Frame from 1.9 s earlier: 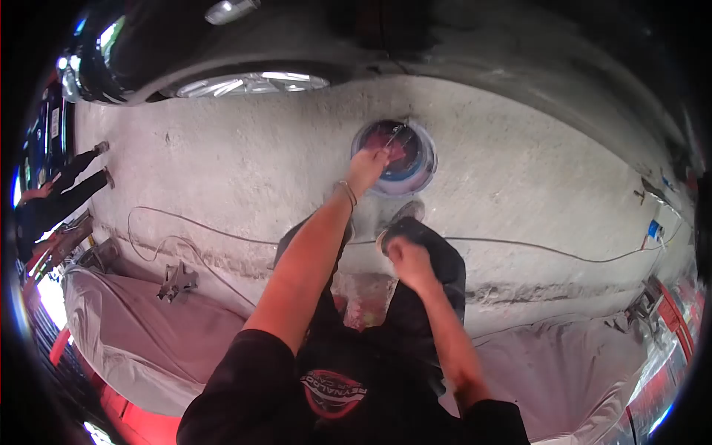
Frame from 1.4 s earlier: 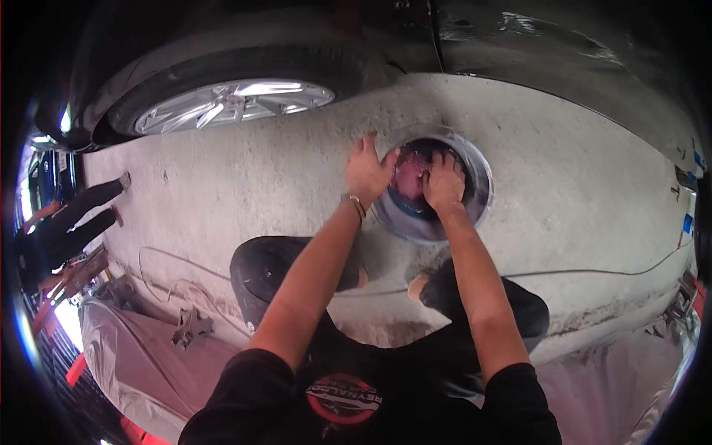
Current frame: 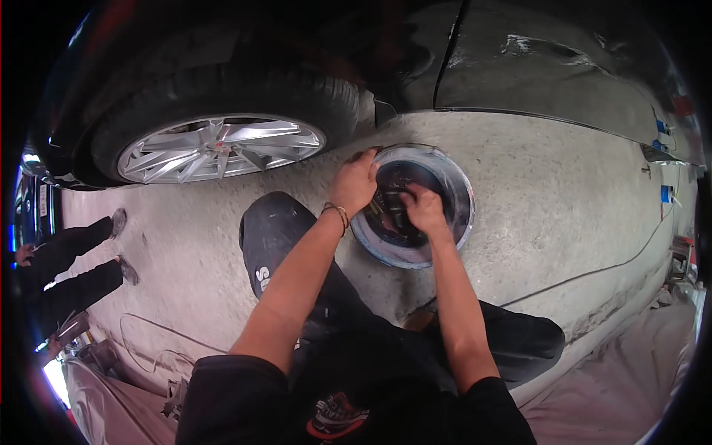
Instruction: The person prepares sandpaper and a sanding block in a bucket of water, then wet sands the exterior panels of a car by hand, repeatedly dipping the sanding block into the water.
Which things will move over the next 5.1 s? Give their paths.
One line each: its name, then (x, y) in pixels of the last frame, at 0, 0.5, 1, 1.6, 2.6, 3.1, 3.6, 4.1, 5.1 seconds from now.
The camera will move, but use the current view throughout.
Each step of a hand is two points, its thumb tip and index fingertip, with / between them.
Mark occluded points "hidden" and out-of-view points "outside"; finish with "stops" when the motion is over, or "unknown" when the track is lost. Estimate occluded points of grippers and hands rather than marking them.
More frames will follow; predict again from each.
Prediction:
grey plastic bucket: (411, 206) (411, 206) (413, 205) (413, 205) (404, 196) (383, 208) (392, 221) stops
sanding block with yellow-backed dark sandpaper: (396, 207) (421, 200) (393, 199) (401, 189) (385, 192) (387, 193) (392, 207) (392, 196) (418, 201)
left hand: (376, 164)/(376, 149) (378, 162)/(373, 148) (376, 164)/(375, 151) (378, 164)/(374, 151) (350, 180)/(345, 169) (335, 177)/(333, 169) (372, 210)/(381, 215) (381, 202)/(367, 204) (407, 210)/(405, 202)
right hand: (403, 196)/(405, 187) (427, 192)/(431, 188) (388, 194)/(402, 178) (396, 203)/(408, 191) (402, 173)/(402, 164) (395, 164)/(392, 157) (410, 180)/(402, 167) (424, 211)/(424, 190) (448, 184)/(436, 171)

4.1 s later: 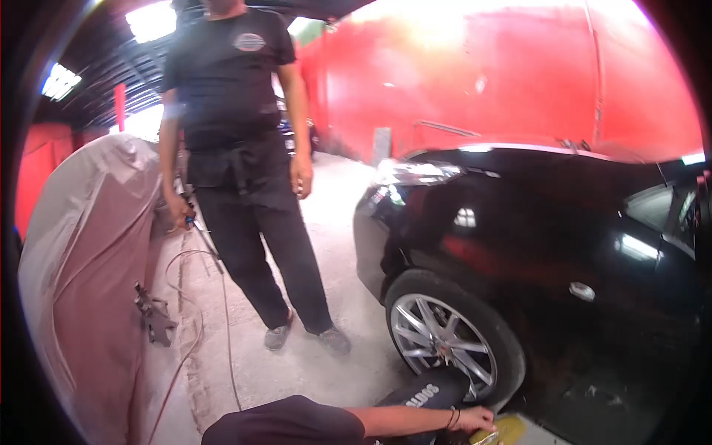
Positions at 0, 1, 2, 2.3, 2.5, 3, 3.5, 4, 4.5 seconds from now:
left hand: (496, 430)/(486, 428) (498, 443)/(497, 441) (507, 426)/(507, 424) (506, 424)/(507, 423) (506, 429)/(513, 425) (500, 433)/(504, 431) (502, 429)/(506, 427) (501, 430)/(503, 430) (498, 437)/(492, 440)
right hand: outside/(507, 443) (523, 442)/(519, 438) (509, 444)/(515, 443) outside/(516, 444) outside outside outside (502, 442)/(501, 443) outside

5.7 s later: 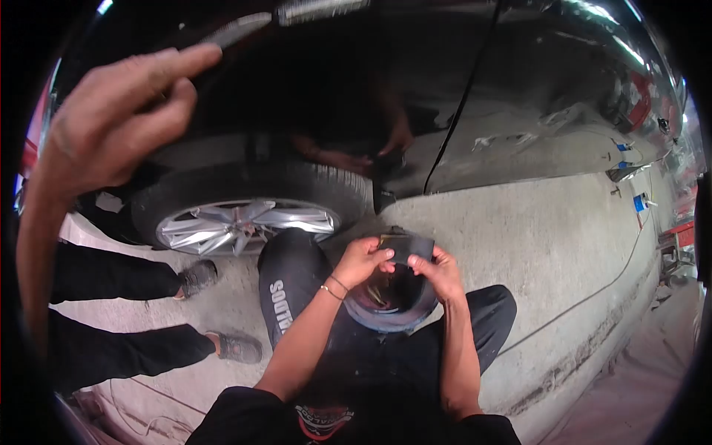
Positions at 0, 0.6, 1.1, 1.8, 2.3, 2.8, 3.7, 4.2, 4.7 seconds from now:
grey plastic bucket: (390, 287) (390, 287) (390, 287) (390, 278) (391, 277) (392, 277) (431, 284) (459, 271) (469, 272)
sanding block with yellow-backed dark sandpaper: (406, 248) (402, 251) (404, 253) (398, 273) (398, 277) (398, 279) hidden hidden hidden
left hand: (392, 251)/(390, 255) (393, 259)/(394, 253) (394, 259)/(393, 253) (365, 250)/(352, 237) (362, 250)/(354, 241) (367, 241)/(355, 239) (408, 247)/(401, 244) (429, 253)/(423, 253) (446, 253)/(437, 249)
right hand: (409, 259)/(413, 256) (403, 261)/(399, 248) (408, 252)/(400, 242) (406, 273)/(394, 264) (405, 278)/(395, 273) (411, 280)/(397, 267) (400, 276)/(409, 271) (424, 283)/(425, 272) (432, 290)/(430, 285)

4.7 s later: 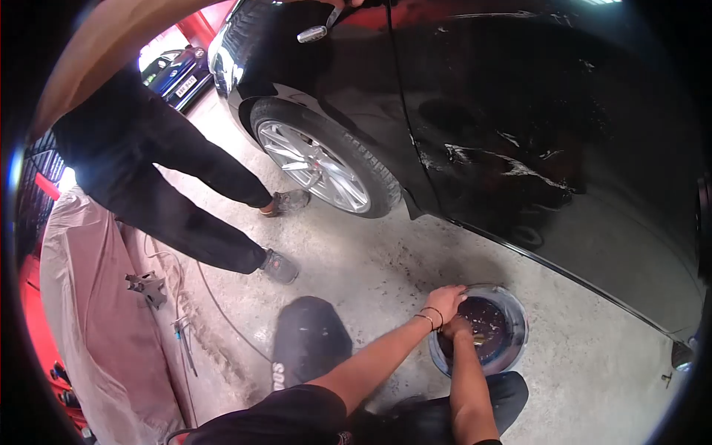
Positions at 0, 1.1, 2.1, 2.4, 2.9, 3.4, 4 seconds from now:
grey plastic bucket: (479, 332) (515, 342) stops
left hand: (464, 294)/(463, 286) (502, 303)/(499, 298) (504, 302)/(496, 294) (503, 302)/(495, 297) (500, 303)/(491, 303) (502, 300)/(489, 304) (506, 299)/(491, 303)
right hand: (442, 325)/(447, 320) (487, 334)/(489, 326) (496, 327)/(499, 327) (495, 330)/(500, 328) (504, 342)/(501, 331) (523, 333)/(519, 332) (531, 326)/(519, 316)

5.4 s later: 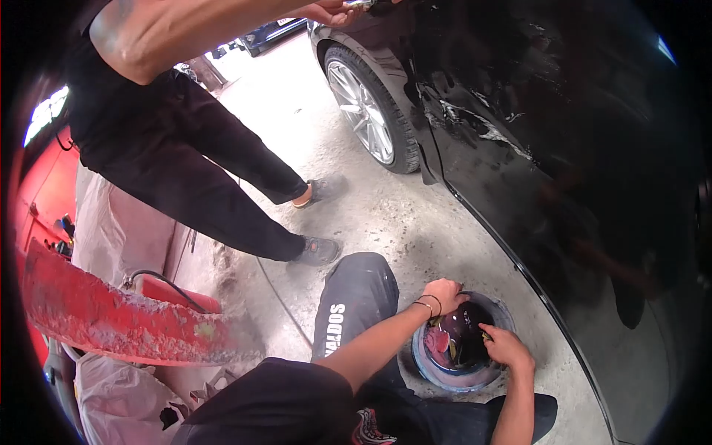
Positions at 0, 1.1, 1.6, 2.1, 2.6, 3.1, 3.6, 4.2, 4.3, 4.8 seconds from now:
sanding block with yellow-backed dark sandpaper: (481, 338) (480, 338) (471, 341) (467, 346) (488, 330) (484, 199) hidden hidden outside outside
left hand: (468, 297)/(455, 296) (468, 296)/(457, 294) (469, 298)/(458, 294) (474, 299)/(467, 287) (489, 329)/(508, 315) (475, 186)/(481, 169) unknown
right hand: (487, 341)/(482, 324) (488, 343)/(483, 326) (474, 345)/(474, 329) (470, 339)/(476, 335) (494, 328)/(494, 315) (508, 329)/(502, 324) (482, 349)/(486, 339) (519, 323)/(523, 316) (520, 318)/(520, 318) (520, 316)/(512, 333)

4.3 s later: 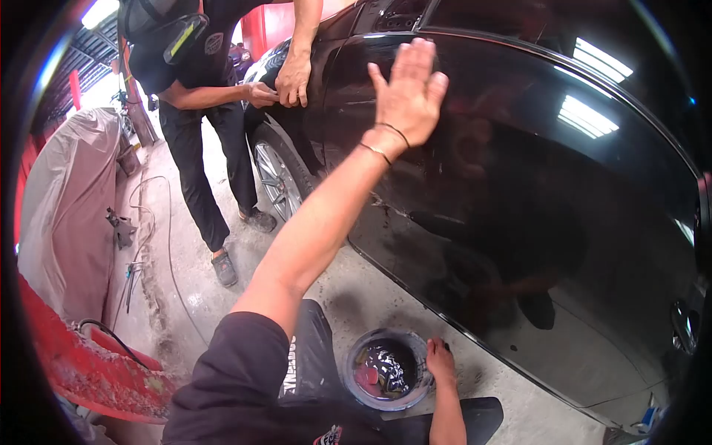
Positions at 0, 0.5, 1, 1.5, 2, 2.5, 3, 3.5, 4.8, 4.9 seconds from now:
sanding block with yellow-backed dark sandpaper: (414, 62) (375, 64) (361, 52) (365, 40) (402, 76) (379, 78) (365, 66) (347, 85) (379, 79) (460, 91)
left hand: (438, 76)/(423, 43) (398, 73)/(387, 45) (387, 62)/(371, 38) (388, 53)/(376, 23) (431, 98)/(415, 56) (403, 87)/(379, 59) (383, 59)/(358, 50) (364, 76)/(342, 68) (417, 89)/(398, 63) (481, 115)/(463, 72)
right hand: (431, 340)/(433, 342) (431, 338)/(429, 355) stops

